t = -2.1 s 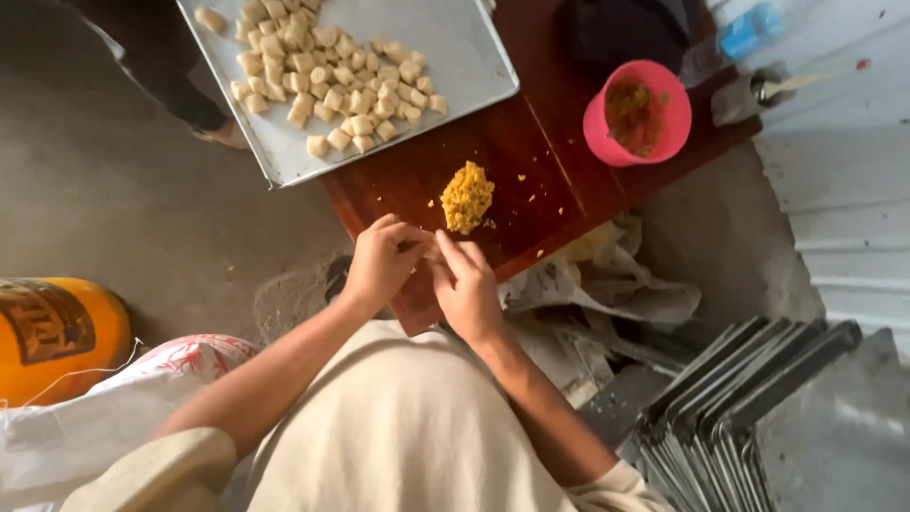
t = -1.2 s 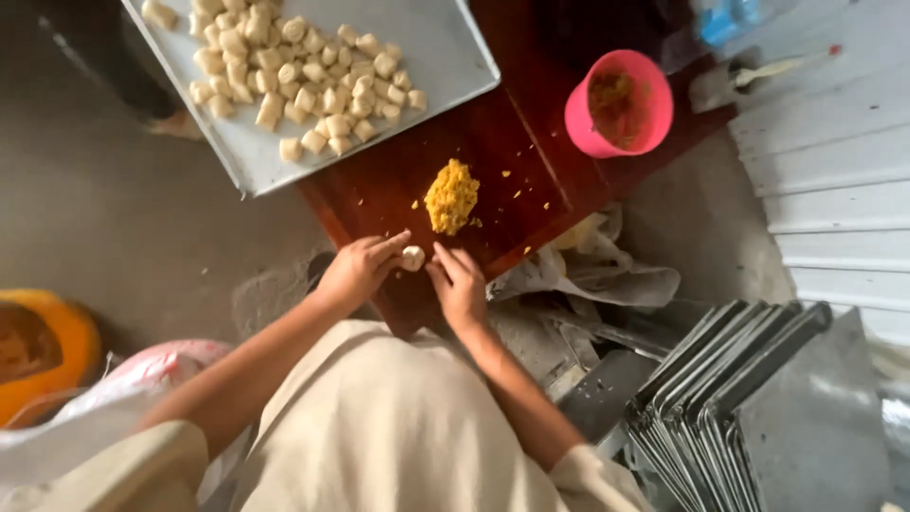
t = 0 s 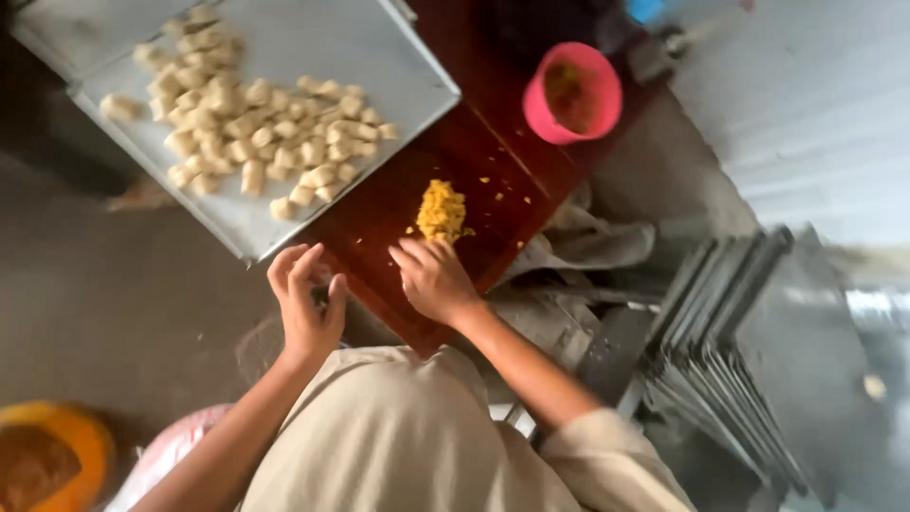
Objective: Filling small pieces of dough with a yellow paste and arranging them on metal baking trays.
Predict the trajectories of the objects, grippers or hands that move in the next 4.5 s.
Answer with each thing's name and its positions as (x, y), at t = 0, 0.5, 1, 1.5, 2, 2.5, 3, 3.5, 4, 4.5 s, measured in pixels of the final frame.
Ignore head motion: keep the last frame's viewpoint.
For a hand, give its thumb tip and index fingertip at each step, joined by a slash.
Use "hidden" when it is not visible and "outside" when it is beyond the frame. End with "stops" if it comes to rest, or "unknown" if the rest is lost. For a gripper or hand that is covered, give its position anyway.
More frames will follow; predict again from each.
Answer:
filled dough ball: (473, 300) (510, 305) (616, 354) (617, 359) (662, 381) (897, 459) (886, 406) hidden hidden hidden
left hand: (339, 279)/(319, 252) (485, 336)/(512, 298) (598, 366)/(617, 348) (597, 364)/(617, 352) (621, 361)/(632, 358) (548, 316)/(551, 301) (485, 323)/(485, 320) (511, 336)/(514, 325) (347, 295)/(351, 280) (330, 116)/(337, 100)
right hand: (403, 278)/(395, 253) (499, 311)/(489, 297) (600, 350)/(587, 326) (610, 349)/(587, 331) (638, 381)/(641, 357) (874, 437)/(893, 446) (856, 391)/(863, 399) (790, 345)/(784, 344) (453, 263)/(472, 232) (488, 264)/(499, 238)

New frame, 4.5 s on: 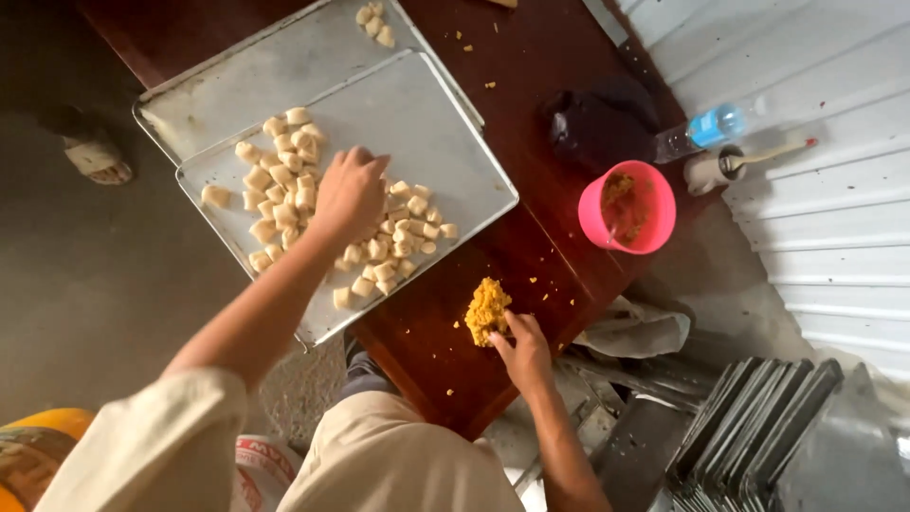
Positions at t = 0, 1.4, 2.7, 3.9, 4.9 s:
small dough piece: hidden (390, 387) hidden (443, 328) (508, 397)
small lump of yellow paste: hidden (478, 311) hidden (492, 355) (510, 397)
left hand: (376, 180)/(385, 166) (395, 392)/(394, 373) (452, 310)/(446, 280) (446, 322)/(447, 315) (500, 396)/(505, 387)
right hand: (495, 337)/(509, 313) (472, 313)/(475, 299) (528, 357)/(526, 382) (496, 365)/(498, 339) (512, 399)/(519, 392)

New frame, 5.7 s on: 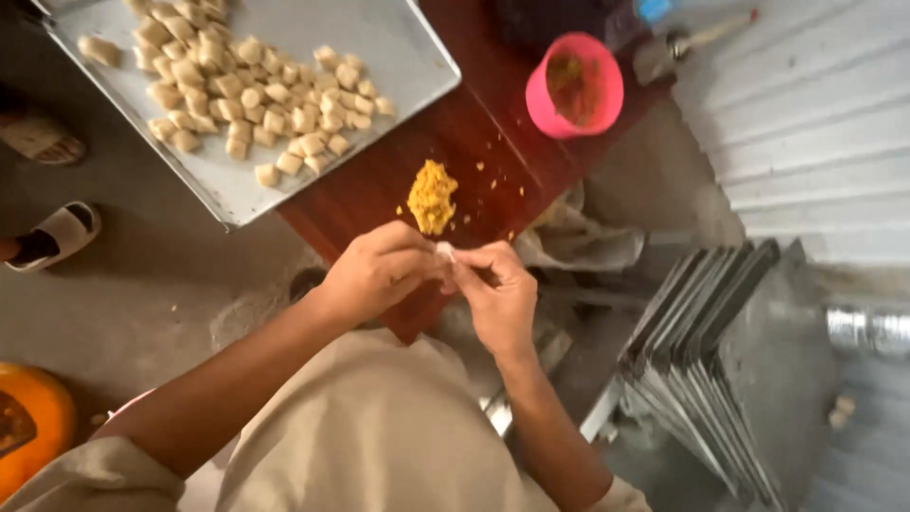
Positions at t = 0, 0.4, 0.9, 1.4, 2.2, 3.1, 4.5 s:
small dough piece: (444, 253) (439, 265) (464, 314) (453, 276) (436, 291) (440, 296) (831, 509)
left hand: (437, 276)/(444, 258) (433, 280)/(438, 263) (462, 313)/(460, 298) (446, 294)/(448, 282) (419, 294)/(428, 284) (390, 290)/(376, 254) (453, 307)/(452, 300)
right hand: (456, 262)/(455, 255) (445, 284)/(446, 269) (465, 292)/(472, 258) (462, 289)/(454, 273) (449, 297)/(443, 277) (423, 304)/(445, 285) (822, 503)/(831, 511)

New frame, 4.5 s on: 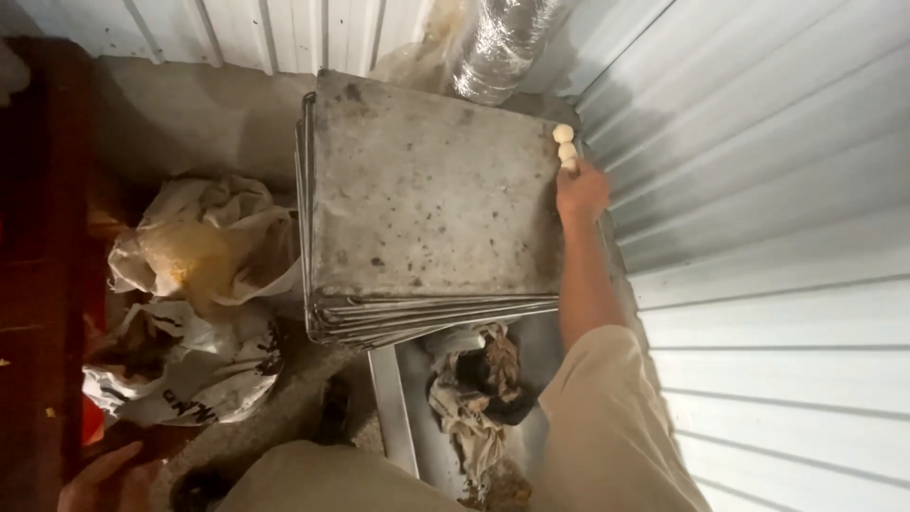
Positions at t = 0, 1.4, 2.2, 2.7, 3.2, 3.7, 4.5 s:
filled dough ball: (567, 151) hidden (556, 151) (554, 150) (553, 149) (552, 127) (552, 127)
small dough piece: (570, 165) hidden hidden hidden hidden (563, 165) (576, 125)
filled dough ball: (563, 134) (559, 136) (553, 134) (554, 134) (548, 116) stops
left hand: (117, 480)/(113, 474) (168, 471)/(157, 455) (164, 480)/(156, 461) (161, 501)/(152, 485) (173, 488)/(167, 472) (189, 469)/(176, 451) (117, 486)/(114, 467)
right hand: (562, 169)/(573, 165) (555, 136)/(564, 131) (544, 155)/(568, 146) (541, 139)/(562, 126) (540, 151)/(556, 147) (551, 174)/(568, 167) (462, 123)/(466, 96)

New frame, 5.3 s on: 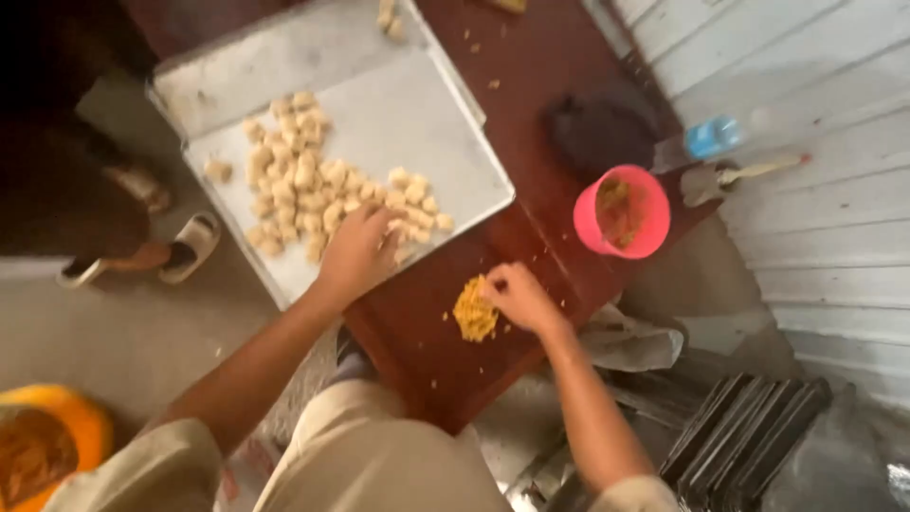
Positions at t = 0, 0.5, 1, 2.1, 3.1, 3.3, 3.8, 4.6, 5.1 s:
small dough piece: hidden hidden (386, 299) (342, 358) (381, 311) (374, 305) (402, 365) (407, 371) (428, 382)
small lump of yellow paste: hidden (488, 285) (500, 301) (547, 328) (473, 309) (434, 337) (405, 370) hidden hidden
left hand: (395, 236)/(404, 217) (394, 170)/(394, 159) (382, 305)/(382, 290) (339, 368)/(347, 341) (374, 322)/(378, 313) (363, 315)/(372, 305) (393, 390)/(396, 354) (395, 375)/(405, 360) (425, 426)/(432, 395)
right hand: (483, 293)/(489, 284) (486, 292)/(485, 281) (502, 292)/(497, 287) (569, 305)/(544, 313) (484, 315)/(482, 293) (441, 358)/(443, 328) (417, 379)/(419, 355) (414, 390)/(421, 370) (435, 386)/(437, 375)

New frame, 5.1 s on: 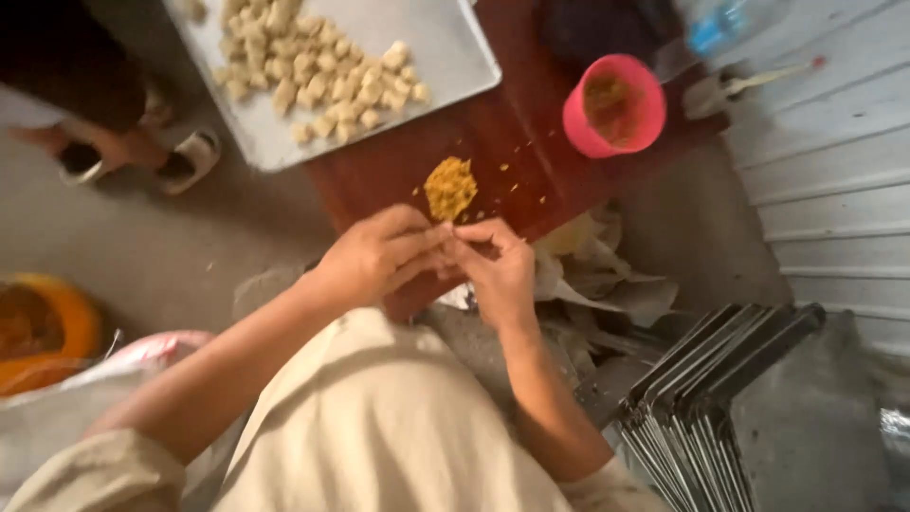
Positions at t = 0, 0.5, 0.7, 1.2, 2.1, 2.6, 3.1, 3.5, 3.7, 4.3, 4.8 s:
small dough piece: (446, 230) (423, 229) (415, 247) (416, 248) (424, 267) (507, 347) (605, 441) outside outside hidden hidden
left hand: (438, 267)/(449, 235) (417, 245)/(420, 230) (407, 244)/(415, 237) (406, 259)/(416, 256) (413, 274)/(423, 274) (464, 330)/(485, 318) (549, 402)/(573, 402) (532, 360)/(550, 349) (527, 347)/(540, 334) (513, 334)/(525, 323) (395, 256)/(403, 241)
right hand: (453, 240)/(456, 234) (427, 247)/(426, 232) (419, 254)/(430, 230) (467, 263)/(462, 250) (484, 281)/(479, 271) (479, 324)/(474, 309) (602, 451)/(612, 438) outside outside outside (477, 244)/(488, 225)

